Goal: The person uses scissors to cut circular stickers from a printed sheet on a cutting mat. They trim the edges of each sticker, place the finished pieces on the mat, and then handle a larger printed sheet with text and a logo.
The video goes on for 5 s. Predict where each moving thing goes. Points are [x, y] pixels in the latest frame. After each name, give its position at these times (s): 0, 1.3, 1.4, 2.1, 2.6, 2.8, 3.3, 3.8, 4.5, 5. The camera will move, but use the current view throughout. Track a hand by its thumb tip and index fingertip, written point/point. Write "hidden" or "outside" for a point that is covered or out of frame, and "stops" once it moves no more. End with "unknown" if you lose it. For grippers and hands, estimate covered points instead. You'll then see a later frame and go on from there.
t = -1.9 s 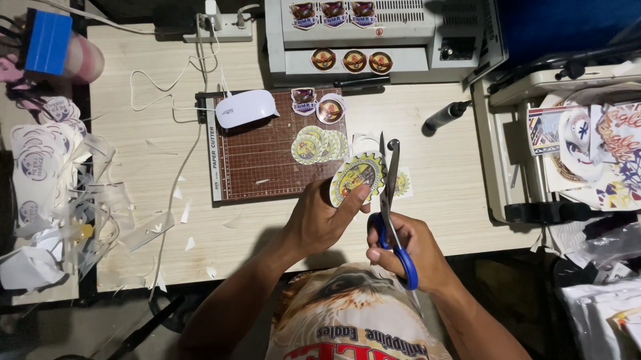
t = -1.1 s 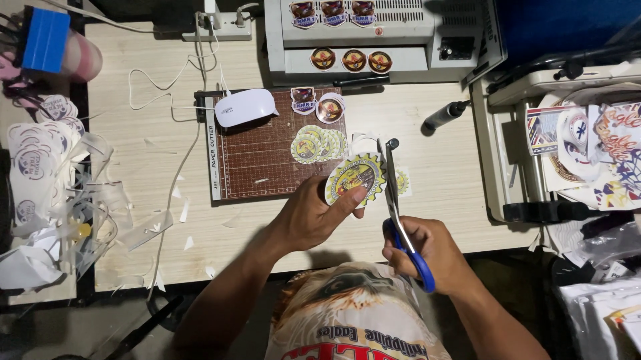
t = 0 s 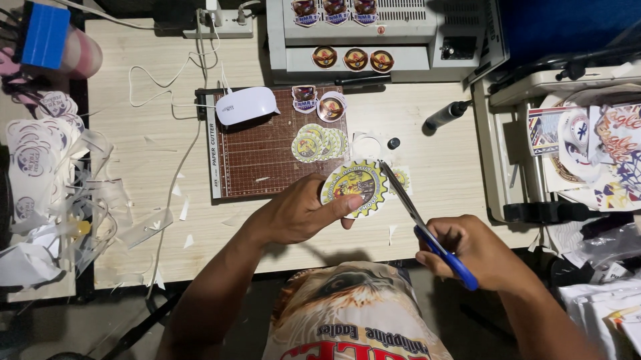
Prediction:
blue-handled scissors: [418, 222] [403, 204] [392, 200] [394, 176] [404, 180] [393, 183] [368, 199] [382, 188] [414, 185] [440, 180]
yellow gear-logo sticker: [355, 188] [373, 225] [363, 216] [311, 149] stops
yellow gear-logo sticker with white backing: [400, 181] [400, 181] [400, 181] [400, 181] [400, 181] [400, 181] [363, 216] [363, 211] [388, 197] [396, 198]
left hand: [358, 200]/[356, 210] [366, 227]/[366, 230] [348, 211]/[349, 213] [303, 158]/[294, 150] [330, 200]/[328, 194] [346, 216]/[344, 208] [355, 254]/[361, 232] [355, 253]/[362, 231] [351, 237]/[353, 223] [370, 204]/[369, 193]
right hand: [418, 259]/[432, 262] [378, 228]/[381, 223] [370, 220]/[375, 215] [403, 198]/[409, 185] [396, 198]/[408, 191] [390, 200]/[405, 187] [378, 218]/[383, 199] [381, 212]/[388, 199] [398, 199]/[405, 195] [414, 194]/[421, 189]

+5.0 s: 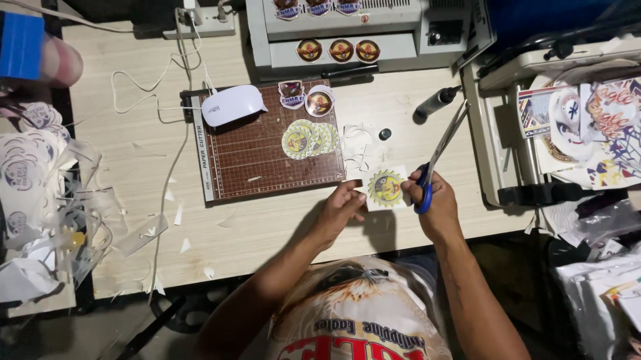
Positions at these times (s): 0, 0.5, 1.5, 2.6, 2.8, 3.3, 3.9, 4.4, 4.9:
blue-handled scissors: [432, 168] [410, 162] [374, 207] [386, 211] [388, 212] [398, 213] [408, 212] [367, 215] [371, 205]
yellow gear-logo sticker with white backing: [387, 188] [368, 197] [351, 174] [351, 175] [350, 175] [346, 177] [342, 179] [326, 158] [336, 167]
left hand: [363, 196]/[361, 185] [372, 201]/[374, 206] [356, 180]/[358, 177] [357, 184]/[360, 178] [355, 185]/[358, 177] [350, 187]/[354, 179] [348, 186]/[351, 176] [341, 166]/[352, 170] [350, 176]/[355, 174]
right hand: [407, 183]/[413, 178] [384, 189]/[392, 180] [356, 247]/[358, 232] [372, 246]/[378, 244] [382, 248]/[383, 243] [393, 247]/[402, 248] [407, 246]/[418, 249] [353, 246]/[360, 246] [355, 243]/[361, 236]

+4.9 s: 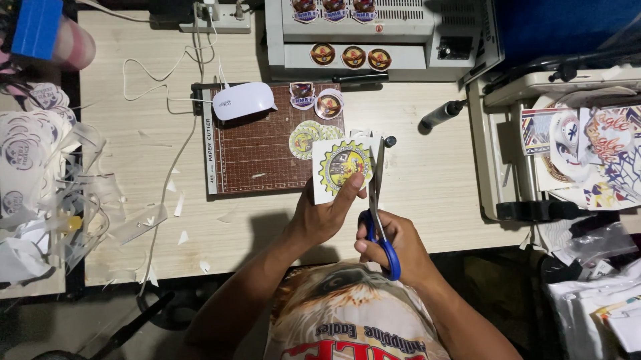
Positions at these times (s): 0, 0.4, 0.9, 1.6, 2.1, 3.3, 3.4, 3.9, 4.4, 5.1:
blue-handled scissors: [374, 208] [375, 208] [385, 210] [394, 214] [406, 218] [379, 208] [379, 208] [388, 212] [401, 216] [403, 217]
left hand: [358, 177]/[362, 176] [360, 177]/[362, 177] [359, 177]/[363, 174] [353, 176]/[363, 180] [352, 180]/[357, 189] [361, 174]/[366, 173] [360, 174]/[366, 172] [360, 176]/[366, 178] [357, 178]/[363, 186] [355, 186]/[361, 180]
right hand: [356, 244]/[362, 238] [359, 241]/[363, 241] [372, 243]/[377, 244] [384, 249]/[394, 251] [401, 253]/[412, 257] [361, 243]/[366, 242] [362, 243]/[367, 242] [375, 245]/[381, 246] [392, 249]/[400, 250] [395, 253]/[406, 255]

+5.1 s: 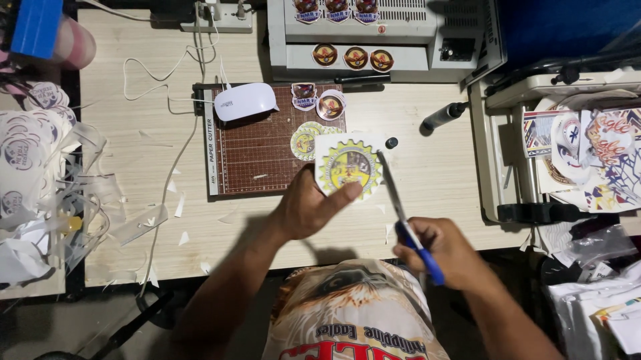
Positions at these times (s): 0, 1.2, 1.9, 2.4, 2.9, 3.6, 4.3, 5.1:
blue-handled scissors: [403, 218] [386, 212] [402, 217] [409, 219] [380, 213] [386, 211] [397, 217] [403, 218]
yellow gear-logo sticker with white backing: [350, 168] [352, 179] [350, 183] [344, 184] [347, 155] [360, 171] [356, 171] [348, 168]
left hand: [357, 187]/[362, 181] [361, 181]/[363, 182] [357, 186]/[359, 183] [351, 188]/[355, 193] [355, 164]/[364, 175] [366, 182]/[368, 194] [359, 185]/[362, 194] [351, 187]/[355, 190]
right hand: [394, 254]/[406, 256] [376, 249]/[378, 245] [400, 254]/[410, 254] [408, 252]/[420, 254] [365, 244]/[371, 243] [368, 247]/[373, 242] [385, 249]/[395, 250] [394, 254]/[407, 257]

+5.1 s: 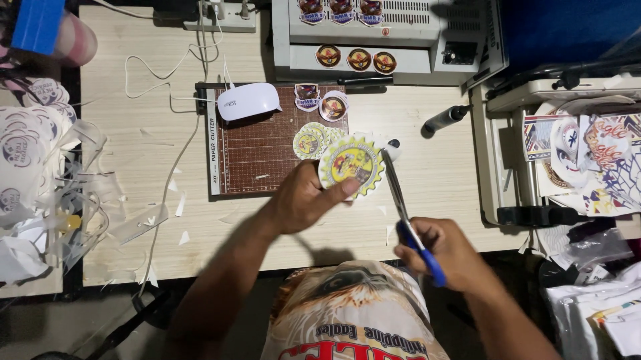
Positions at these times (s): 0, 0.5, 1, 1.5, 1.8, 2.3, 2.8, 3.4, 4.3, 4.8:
blue-handled scissors: [405, 218] [383, 219] [389, 214] [395, 218] [400, 220] [410, 222] [417, 225] [434, 208] [388, 181] [375, 166]
yellow gear-logo sticker with white backing: [352, 167] [352, 166] [359, 175] [356, 176] [353, 178] [352, 181] [350, 184] [312, 169] [306, 154] [301, 146]
left hand: [355, 186]/[358, 189] [363, 175]/[368, 183] [369, 184]/[368, 195] [365, 183]/[366, 195] [363, 186]/[365, 196] [360, 192]/[362, 198] [358, 196]/[363, 198] [321, 177]/[323, 182] [302, 164]/[296, 159] [299, 162]/[283, 137]
right hand: [395, 254]/[408, 257] [360, 256]/[370, 252] [368, 250]/[375, 249] [379, 252]/[385, 252] [388, 255]/[397, 256] [406, 258]/[420, 261] [413, 260]/[427, 265] [412, 233]/[425, 225] [392, 206]/[401, 196] [382, 191]/[392, 182]

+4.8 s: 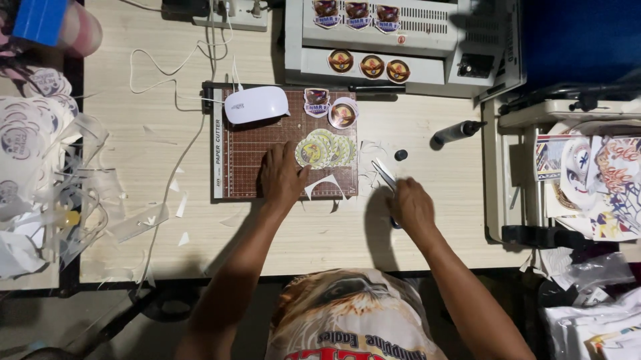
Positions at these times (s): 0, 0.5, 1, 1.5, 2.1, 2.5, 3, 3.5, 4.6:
blue-handled scissors: [389, 182] [400, 190] stops
stack of yellow round stickers: [332, 149] [346, 147] [334, 155] [338, 145] [337, 170] [334, 170] [335, 172] [417, 57] [443, 22]
left hand: [308, 169]/[293, 143] [344, 169]/[332, 141] [331, 162]/[325, 133] [332, 149]/[332, 146] [325, 147]/[345, 149] [322, 148]/[348, 156] [322, 148]/[350, 155] [323, 162]/[336, 169] [323, 167]/[327, 171]
right hand: [391, 203]/[402, 195] [351, 152]/[360, 149] [346, 156]/[345, 147] [343, 162]/[357, 128] [336, 192]/[340, 145] [333, 200]/[337, 167] [335, 198]/[341, 171] [413, 70]/[423, 55] [338, 119]/[353, 103]

